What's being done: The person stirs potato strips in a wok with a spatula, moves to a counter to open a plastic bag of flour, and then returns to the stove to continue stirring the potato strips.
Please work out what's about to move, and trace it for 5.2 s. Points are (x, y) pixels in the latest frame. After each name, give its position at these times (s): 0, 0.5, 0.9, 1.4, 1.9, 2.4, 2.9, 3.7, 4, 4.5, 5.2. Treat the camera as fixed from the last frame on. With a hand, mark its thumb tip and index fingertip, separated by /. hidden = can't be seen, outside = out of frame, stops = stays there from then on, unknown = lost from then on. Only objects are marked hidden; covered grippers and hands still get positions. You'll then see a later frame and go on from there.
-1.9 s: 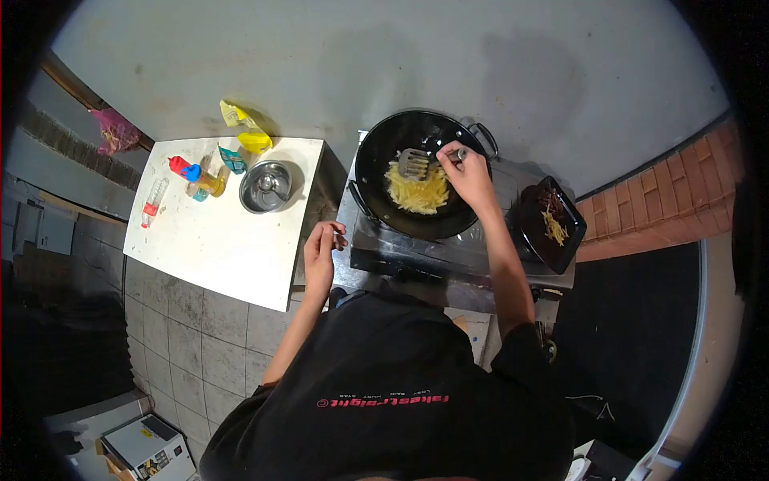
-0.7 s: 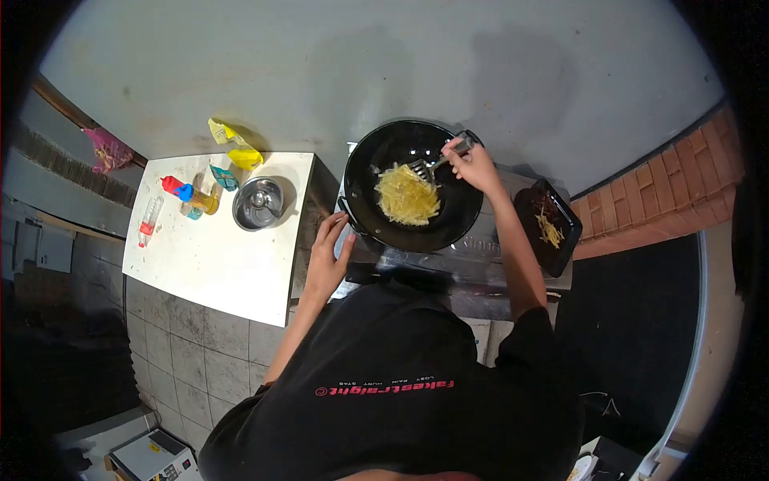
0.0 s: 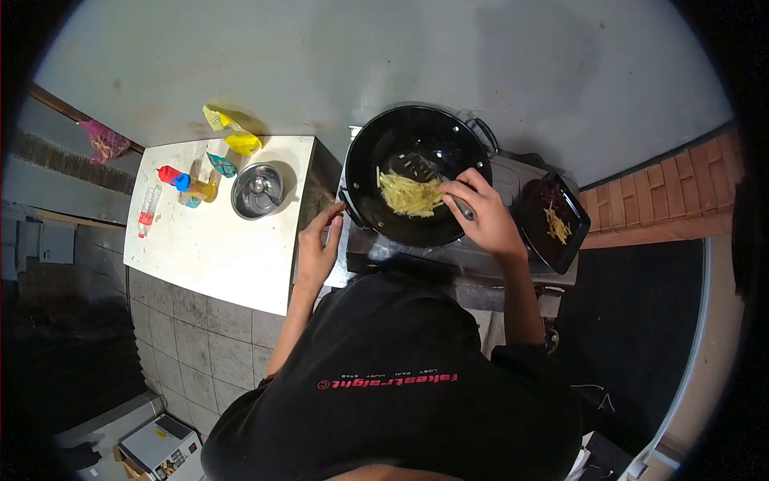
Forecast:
slotted metal spatula: (442, 188) (422, 225) (430, 198) (427, 192) (410, 193) (410, 193) (414, 184) (423, 193) (472, 163) (451, 167) (423, 209)
pile of yellow potato strips: (410, 195) (412, 186) (409, 183) (409, 185) (409, 178) (414, 176) (411, 174) (411, 175) (415, 184) (405, 183) (405, 186)
right hand: (447, 200)/(446, 192) (428, 252)/(420, 235) (437, 209)/(436, 200) (434, 207)/(428, 192) (417, 206)/(412, 193) (417, 210)/(411, 194) (418, 198)/(413, 182) (429, 207)/(425, 193) (473, 155)/(477, 150) (460, 156)/(457, 159) (429, 249)/(420, 226)

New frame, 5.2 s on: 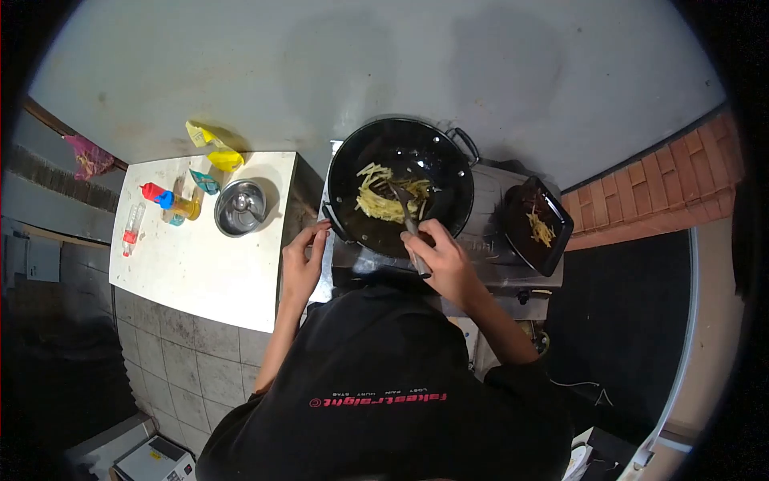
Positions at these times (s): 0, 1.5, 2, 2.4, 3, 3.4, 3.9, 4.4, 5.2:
slotted metal spatula: (407, 220) (429, 178) (391, 195) (368, 183) (371, 179) (409, 157) (389, 156) (420, 159) (432, 180)
pile of yellow potato strips: (388, 198) (378, 188) (376, 186) (367, 183) (385, 203) (387, 192) (393, 194) (397, 196) (388, 197)
right hand: (415, 259)/(404, 237) (437, 172)/(441, 174) (396, 230)/(385, 208) (372, 188)/(378, 177) (372, 166)/(379, 161) (419, 164)/(413, 158) (398, 166)/(385, 157) (430, 163)/(424, 154) (440, 169)/(436, 173)

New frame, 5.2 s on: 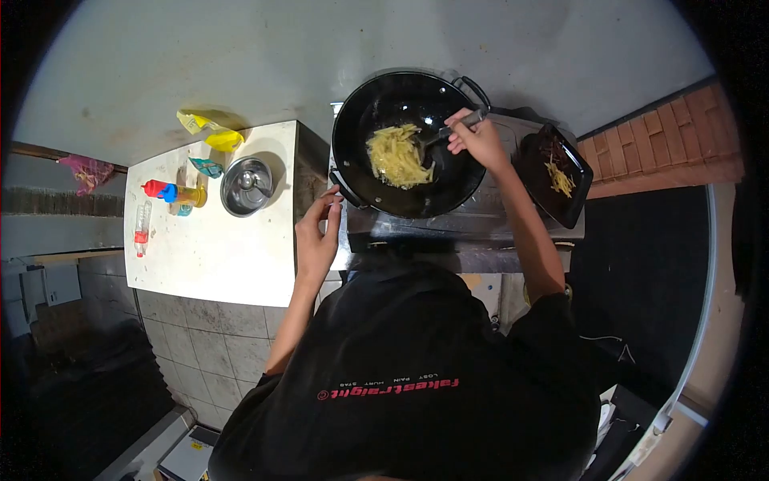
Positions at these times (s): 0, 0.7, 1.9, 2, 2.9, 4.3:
slotted metal spatula: (443, 132) (414, 195) (388, 182) (378, 187) (402, 205) (407, 110)
left hand: (337, 204)/(340, 200) (343, 216)/(342, 206) (328, 242)/(328, 223) (321, 244)/(321, 227) (317, 225)/(321, 217) (349, 238)/(351, 231)
right hand: (451, 121)/(446, 125) (410, 232)/(406, 217) (381, 244)/(366, 215) (373, 247)/(354, 218) (399, 238)/(393, 225) (438, 109)/(427, 105)

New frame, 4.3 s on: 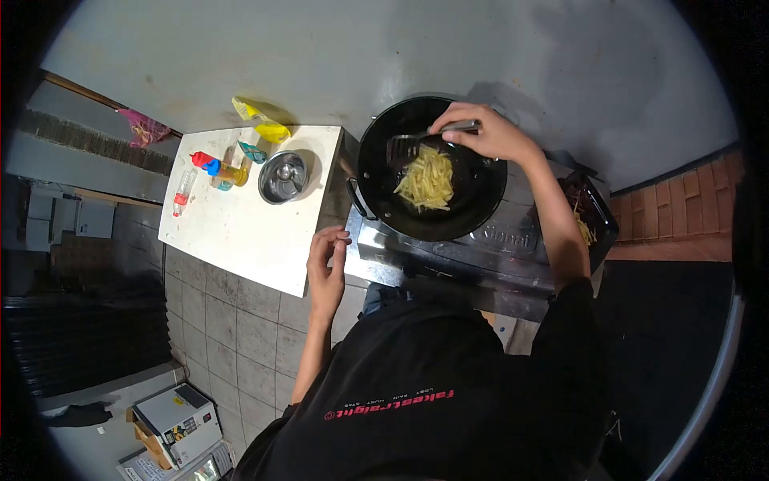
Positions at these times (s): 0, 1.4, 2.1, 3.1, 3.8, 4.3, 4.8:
slotted metal spatula: (429, 135) (450, 210) (446, 209) stops
left hand: (343, 241)/(348, 236) (331, 207)/(341, 204) (393, 334)/(396, 351) outside (359, 328)/(365, 320) (310, 262)/(312, 255) (338, 232)/(337, 224)
right hand: (445, 137)/(436, 132) (463, 226)/(466, 222) (452, 426)/(457, 415) outside (453, 393)/(464, 372) (449, 280)/(483, 252) (466, 241)/(470, 223)

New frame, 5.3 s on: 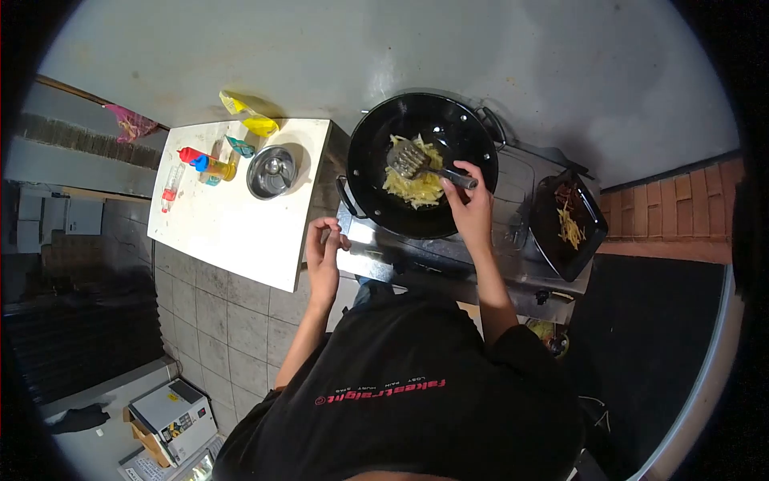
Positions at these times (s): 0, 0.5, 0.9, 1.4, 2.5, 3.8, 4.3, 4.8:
slotted metal spatula: (436, 170) (451, 183) (440, 119) (426, 133) (468, 137) (458, 135) (438, 195) (433, 190)
left hand: (337, 232)/(336, 222) (309, 210)/(311, 204) (316, 221)/(319, 216) (334, 246)/(337, 241) (334, 234)/(337, 229) (311, 216)/(317, 213) (319, 204)/(326, 204) (319, 186)/(326, 185)
right hand: (445, 180)/(456, 164) (461, 181)/(462, 181) (451, 134)/(445, 121) (440, 140)/(428, 130) (483, 138)/(481, 133) (468, 135)/(469, 130) (439, 201)/(447, 211) (427, 190)/(440, 202)

